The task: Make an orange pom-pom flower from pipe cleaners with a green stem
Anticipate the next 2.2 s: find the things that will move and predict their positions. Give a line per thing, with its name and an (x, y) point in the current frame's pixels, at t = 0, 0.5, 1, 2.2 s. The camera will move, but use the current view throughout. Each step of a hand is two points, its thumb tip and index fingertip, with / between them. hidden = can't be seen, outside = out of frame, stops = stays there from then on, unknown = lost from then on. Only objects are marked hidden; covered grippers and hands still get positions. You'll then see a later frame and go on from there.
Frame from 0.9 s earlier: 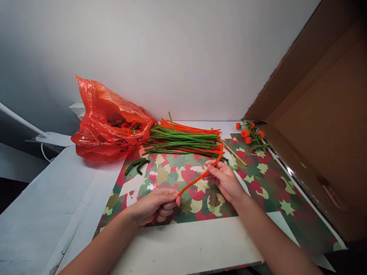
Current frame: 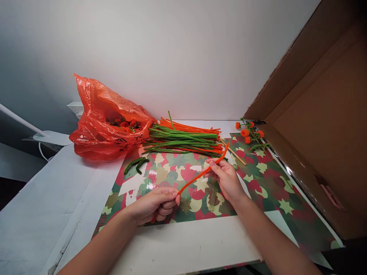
right hand: (210, 161)/(207, 162) (218, 157)/(213, 158) (227, 153)/(221, 155) (232, 147)/(234, 149)

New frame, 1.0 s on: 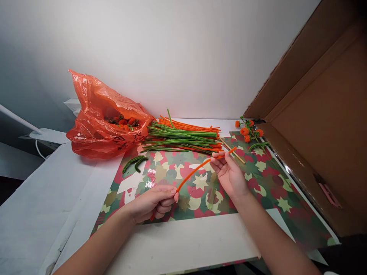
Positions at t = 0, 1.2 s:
right hand: (226, 152)/(220, 153) (231, 145)/(233, 147)

